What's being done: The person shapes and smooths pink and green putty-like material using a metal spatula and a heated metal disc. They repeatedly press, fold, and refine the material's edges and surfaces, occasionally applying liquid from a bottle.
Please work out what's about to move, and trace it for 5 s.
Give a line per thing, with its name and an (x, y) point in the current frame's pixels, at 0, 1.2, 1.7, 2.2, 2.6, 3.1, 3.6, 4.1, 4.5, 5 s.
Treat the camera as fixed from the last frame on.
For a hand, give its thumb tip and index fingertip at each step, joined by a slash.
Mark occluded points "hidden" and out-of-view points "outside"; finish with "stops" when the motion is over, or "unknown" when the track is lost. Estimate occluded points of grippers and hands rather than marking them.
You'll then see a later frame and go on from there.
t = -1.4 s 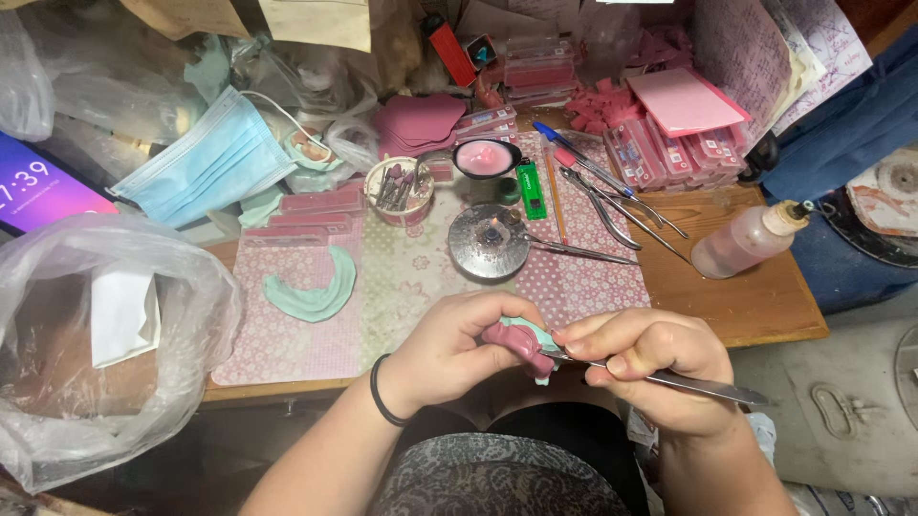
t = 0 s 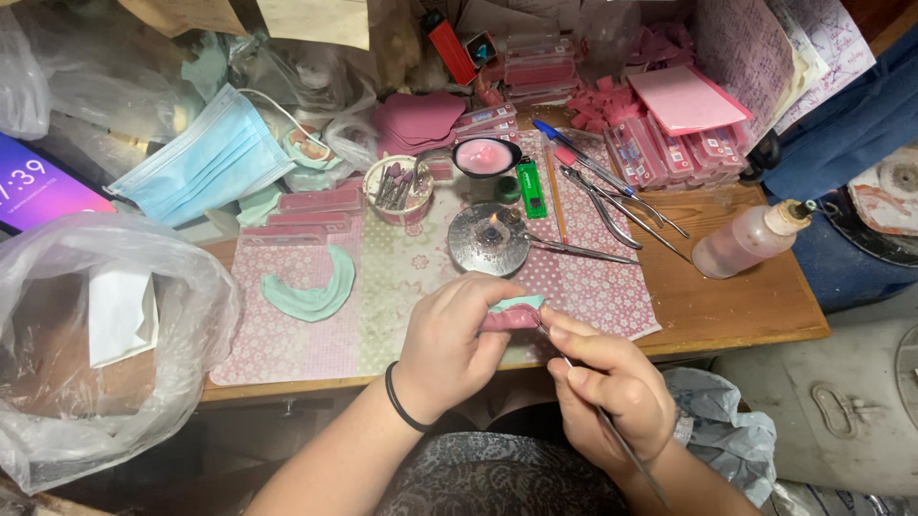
green dental cast with pink wax: (514, 312) (520, 331) (510, 320) (495, 301) (497, 299) (500, 299) (505, 299) (518, 314) stops
flat-handled metal scalpel: (605, 417) (785, 389) (852, 372) (745, 319) (601, 384) (591, 395) (597, 397) (770, 303) (815, 302) (646, 350)
plastic alcohol torch bottle: (747, 241) (747, 241) (747, 241) (726, 268) (553, 347) (541, 355) (549, 354) (756, 255) (756, 239) (756, 239)
left hand: (500, 321)/(518, 296) (509, 319)/(526, 316) (514, 332)/(509, 303) (498, 305)/(508, 278) (502, 306)/(497, 284) (497, 304)/(502, 281) (494, 307)/(504, 285) (521, 308)/(533, 314) (510, 315)/(527, 287) (509, 313)/(535, 291)
right hand: (560, 364)/(570, 371) (726, 328)/(786, 349) (810, 306)/(856, 334) (688, 286)/(766, 287) (536, 383)/(599, 362) (523, 384)/(589, 374) (532, 384)/(599, 379) (711, 269)/(787, 275) (784, 248)/(837, 262) (582, 330)/(578, 313)

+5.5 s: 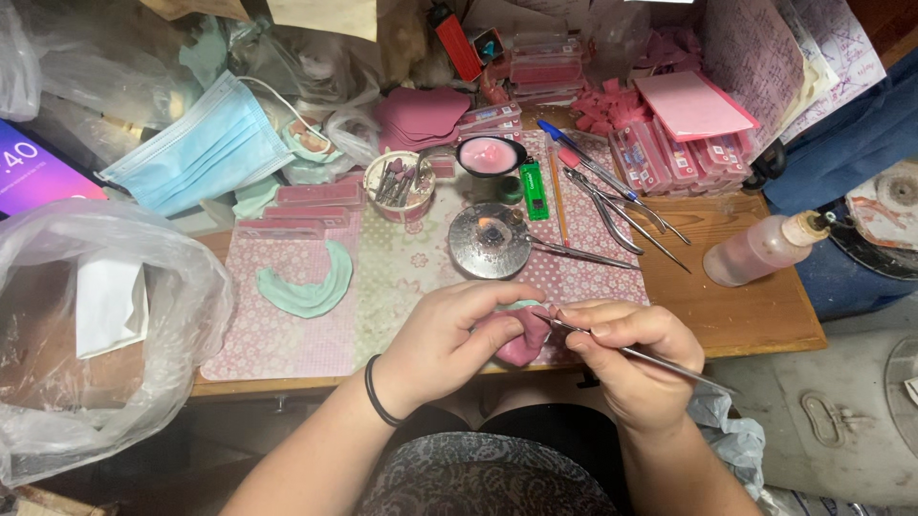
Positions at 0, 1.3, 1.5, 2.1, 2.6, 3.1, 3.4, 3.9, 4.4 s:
green dental cast with pink wax: (522, 331) (526, 330) (515, 328) (529, 319) (528, 301) (533, 297) (530, 296) (526, 293) (531, 330)
flat-handled metal scalpel: (638, 354) (651, 386) (734, 414) (777, 311) (648, 382) (634, 391) (631, 390) (643, 384) (805, 308)
plastic alcohol torch bottle: (760, 249) (760, 249) (760, 249) (754, 258) (594, 338) (570, 341) (571, 342) (588, 335) (776, 259)
left hand: (517, 323)/(535, 295) (512, 319)/(519, 300) (513, 318)/(519, 291) (518, 335)/(519, 291) (518, 329)/(519, 287) (529, 325)/(523, 281) (525, 327)/(519, 280) (518, 326)/(503, 277) (514, 326)/(521, 307)
right hand: (572, 345)/(602, 339) (602, 363)/(620, 361) (712, 349)/(707, 327) (731, 270)/(797, 287) (582, 371)/(647, 366) (561, 377)/(628, 375) (558, 372)/(628, 377) (575, 355)/(643, 372) (758, 272)/(825, 287)

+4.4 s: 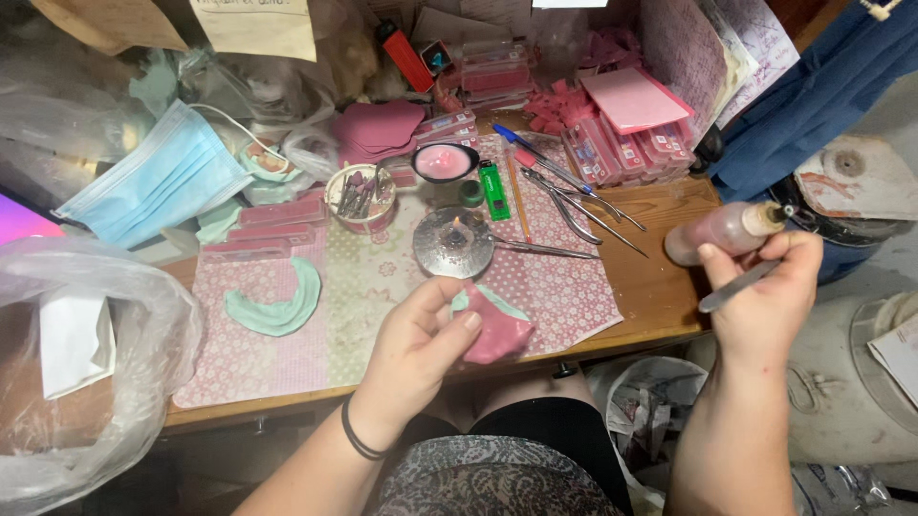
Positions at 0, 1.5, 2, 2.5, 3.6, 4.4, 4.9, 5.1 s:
green dental cast with pink wax: (493, 322) (477, 308) (477, 308) (478, 306) (487, 311) (472, 301) stops
flat-handled metal scalpel: (752, 277) (548, 346) (544, 344) (549, 349) (573, 352) (581, 360) (567, 370) (564, 372)
plastic alcohol torch bottle: (721, 234) (702, 222) stops
left hand: (477, 321)/(482, 302) (483, 311)/(484, 283) (480, 311)/(478, 280) (482, 312)/(475, 275) (489, 317)/(485, 284) (467, 303)/(466, 275) stops
right hand: (708, 247)/(767, 255) (503, 325)/(525, 329) (508, 329)/(530, 335) (509, 328)/(536, 347) (521, 338)/(544, 348) (528, 344)/(551, 358) (534, 356)/(549, 360) (534, 360)/(551, 361)

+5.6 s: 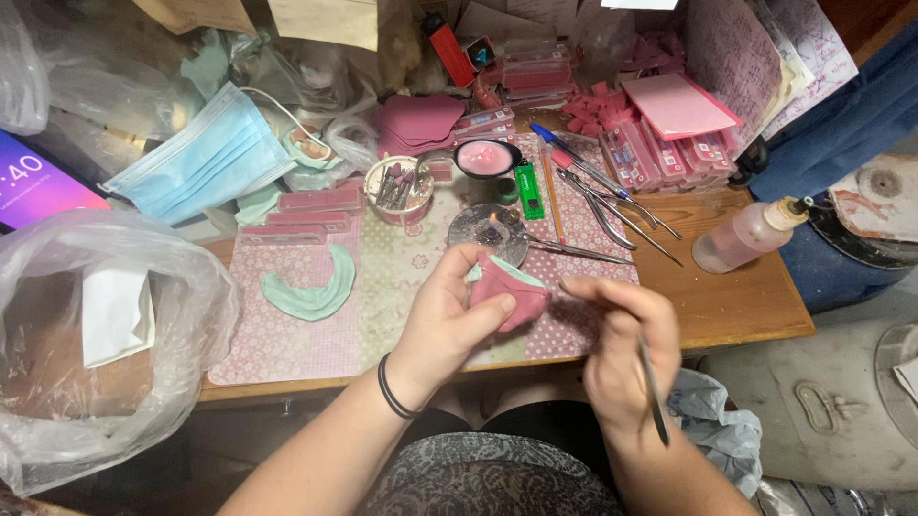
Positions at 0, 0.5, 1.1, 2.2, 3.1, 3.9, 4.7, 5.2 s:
green dental cast with pink wax: (509, 292) (513, 300) (509, 306) (517, 336) (510, 331) (509, 343) (506, 315) (528, 350)
flat-handled metal scalpel: (645, 365) (586, 346) (838, 396) (657, 380) (632, 383) (615, 387) (643, 400) (605, 373)
thin strip of pink wax: hidden (545, 298) (763, 357) hidden hidden hidden hidden hidden
left hand: (512, 303)/(496, 266) (514, 304)/(502, 283) (507, 310)/(494, 283) (542, 354)/(533, 313) (539, 348)/(532, 308) (536, 354)/(525, 320) (495, 314)/(494, 307) (524, 334)/(536, 336)
right hand: (622, 321)/(606, 291) (551, 299)/(582, 331) (805, 363)/(844, 380) (617, 364)/(611, 341) (572, 362)/(605, 364) (572, 375)/(603, 380) (625, 363)/(600, 354) (537, 380)/(548, 339)

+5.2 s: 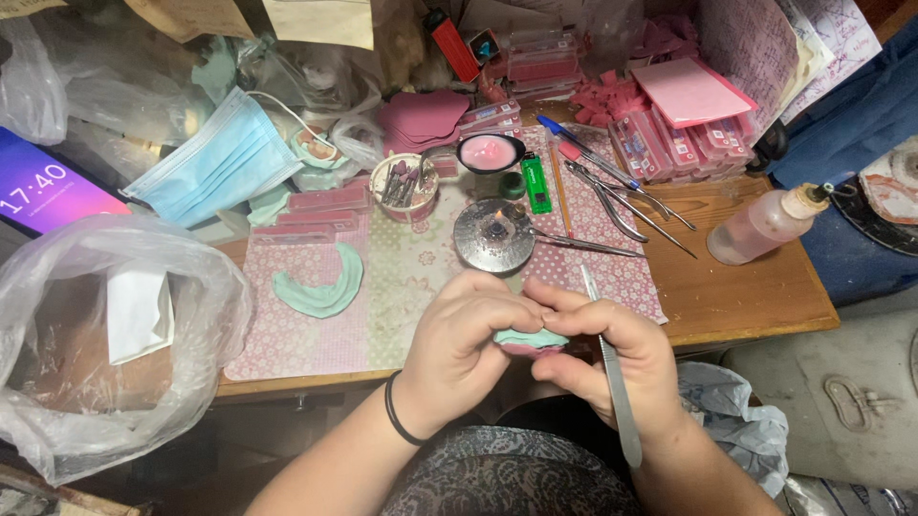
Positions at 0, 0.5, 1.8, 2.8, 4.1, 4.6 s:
green dental cast with pink wax: (529, 343) (524, 333) (429, 273) (438, 295) (445, 300) (445, 303)
flat-handled metal scalpel: (611, 365) (667, 357) (830, 416) (621, 283) stops
thin double-ended metal wax spatula: (647, 221) (647, 221) (647, 221) (643, 207) (574, 235) (580, 236)
left hand: (524, 326)/(536, 328) (522, 322)/(525, 306) (436, 280)/(399, 256) (426, 295)/(428, 282) (456, 344)/(441, 308) (448, 313)/(437, 279)
right hand: (539, 373)/(550, 331) (609, 308)/(567, 308) (807, 384)/(844, 371) (646, 219)/(660, 203) (586, 217)/(566, 227) (587, 219)/(562, 225)

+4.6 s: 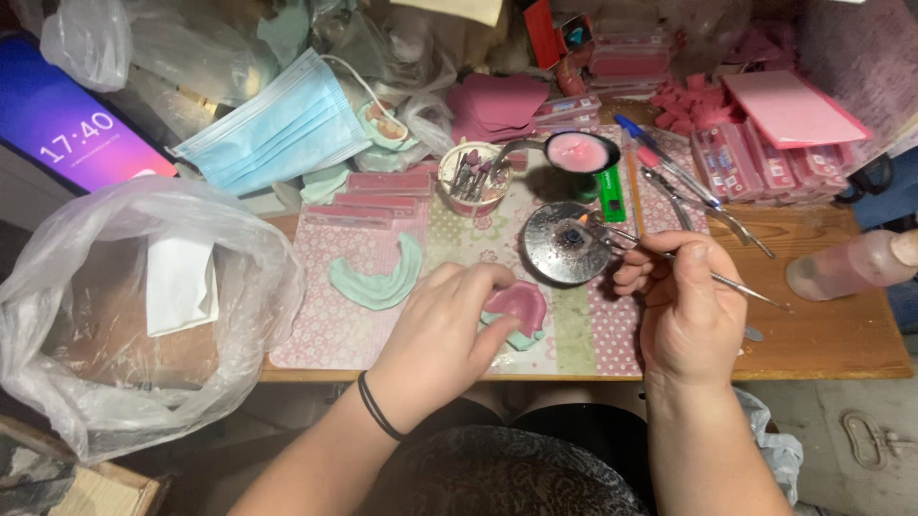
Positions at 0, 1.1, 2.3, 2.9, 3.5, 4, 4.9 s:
green dental cast with pink wax: (514, 314) (508, 298) (530, 299) (520, 312) (528, 322) (530, 322) (540, 336)
plastic alcohol torch bottle: (853, 265) (853, 265) (597, 335) (817, 285) (862, 272) stops
thin double-ended metal wax spatula: (688, 265) (733, 240) (738, 260) stops
left hand: (516, 325)/(507, 288) (514, 302)/(504, 277) (521, 326)/(535, 279) (522, 326)/(520, 283) (523, 325)/(537, 299) (532, 329)/(533, 302) (535, 344)/(541, 317)
right hand: (692, 246)/(651, 245) (742, 262)/(716, 232) (565, 364)/(615, 297) (774, 293)/(856, 263) (639, 342)/(651, 294) (550, 320)/(557, 287) (570, 347)/(564, 314)

